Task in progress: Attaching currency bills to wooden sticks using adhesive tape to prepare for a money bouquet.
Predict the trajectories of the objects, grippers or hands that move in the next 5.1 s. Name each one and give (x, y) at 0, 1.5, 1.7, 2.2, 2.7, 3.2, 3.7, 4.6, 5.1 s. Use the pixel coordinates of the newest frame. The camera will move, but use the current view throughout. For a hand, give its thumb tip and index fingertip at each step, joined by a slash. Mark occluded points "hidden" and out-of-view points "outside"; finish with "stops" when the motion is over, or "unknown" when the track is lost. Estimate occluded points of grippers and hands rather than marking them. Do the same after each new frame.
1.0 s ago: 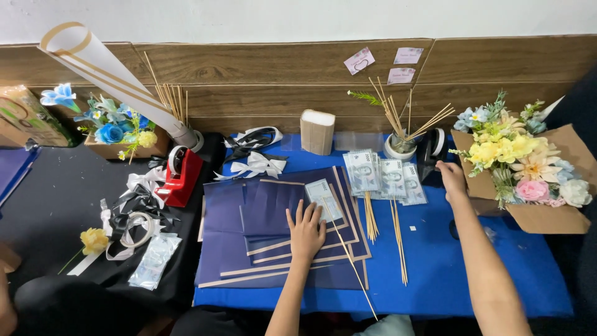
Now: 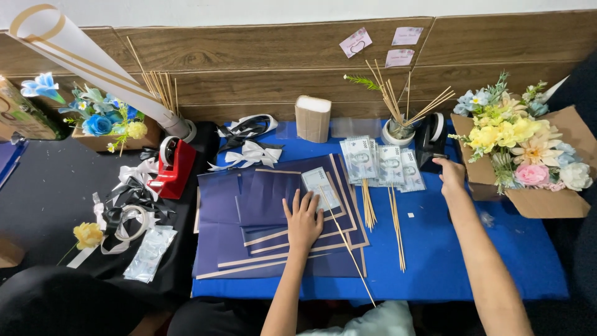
banknote on a wooden stick: (323, 190) (319, 191) (318, 190) (317, 190) (317, 190) (318, 190) (321, 192) (401, 163) (396, 169)
left hand: (321, 211)/(319, 197) (335, 219)/(317, 199) (334, 219)/(317, 199) (335, 219)/(317, 199) (335, 219)/(316, 198) (335, 219)/(316, 199) (325, 209)/(313, 190) (319, 206)/(306, 188) (319, 206)/(306, 187)
right hand: (429, 158)/(440, 160) (332, 199)/(319, 177) (329, 199)/(316, 174) (325, 200)/(311, 173) (320, 208)/(319, 175) (325, 201)/(323, 171) (351, 260)/(365, 263) (414, 240)/(411, 241) (408, 242)/(409, 247)

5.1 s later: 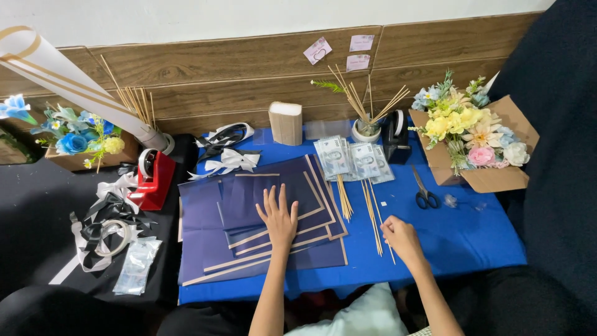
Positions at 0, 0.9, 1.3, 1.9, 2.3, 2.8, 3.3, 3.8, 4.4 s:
pale blue banknote in clear sleeve: (382, 165) (382, 165) (382, 165) (379, 159) (381, 165) (375, 159) (299, 195) (304, 194) (304, 194)
left hand: (297, 201)/(284, 185) (298, 201)/(285, 187) (295, 205)/(288, 198) (296, 204)/(289, 197) (296, 205)/(289, 197) (297, 204)/(289, 196) (298, 202)/(291, 194) (298, 207)/(300, 196) (299, 205)/(296, 193)
right hand: (382, 228)/(383, 232) (375, 221)/(376, 225) (377, 184)/(377, 185) (386, 167)/(387, 171) (385, 170)/(393, 157) (379, 163)/(378, 157) (316, 204)/(313, 199) (318, 207)/(315, 199) (349, 90)/(352, 79)

